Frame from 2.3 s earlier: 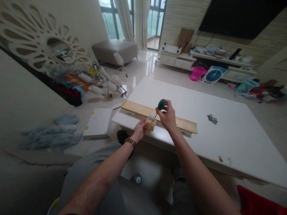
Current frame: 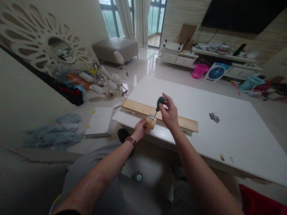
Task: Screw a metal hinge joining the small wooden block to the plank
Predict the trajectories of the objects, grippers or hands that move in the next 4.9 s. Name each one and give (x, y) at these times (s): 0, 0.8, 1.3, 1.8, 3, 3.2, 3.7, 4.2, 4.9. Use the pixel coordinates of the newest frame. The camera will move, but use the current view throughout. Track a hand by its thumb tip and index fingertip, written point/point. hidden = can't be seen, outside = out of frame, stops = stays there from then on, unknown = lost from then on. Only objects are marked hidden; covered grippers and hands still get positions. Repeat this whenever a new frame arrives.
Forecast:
right hand: (160, 104)/(160, 94) (160, 104)/(159, 96) (156, 105)/(155, 96) (156, 105)/(153, 95) (156, 105)/(153, 96) stops

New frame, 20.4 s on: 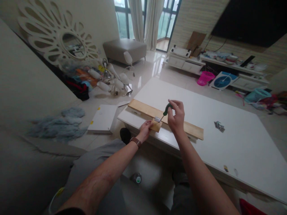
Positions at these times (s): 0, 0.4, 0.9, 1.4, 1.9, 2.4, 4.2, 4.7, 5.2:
green-handled screwdriver: (165, 112) (166, 112) (166, 112) (165, 112) (166, 115) (165, 113) (162, 151) (158, 154) (159, 145)
right hand: (170, 107)/(166, 102) (168, 107)/(167, 104) (170, 107)/(167, 102) (168, 108)/(166, 104) (168, 108)/(164, 103) (164, 109)/(164, 104) (146, 160)/(149, 152) (145, 163)/(146, 154) (148, 153)/(147, 144)

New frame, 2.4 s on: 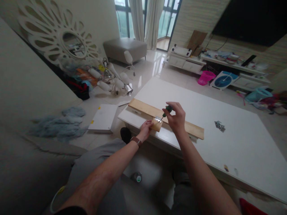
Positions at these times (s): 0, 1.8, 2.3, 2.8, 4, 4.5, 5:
green-handled screwdriver: (165, 113) (163, 151) (158, 154) (160, 145) (192, 148) (166, 143) (169, 142)
right hand: (165, 109)/(164, 104) (147, 159)/(149, 151) (146, 162)/(146, 153) (148, 153)/(148, 143) (177, 137)/(175, 137) (163, 146)/(163, 146) (159, 147)/(156, 145)

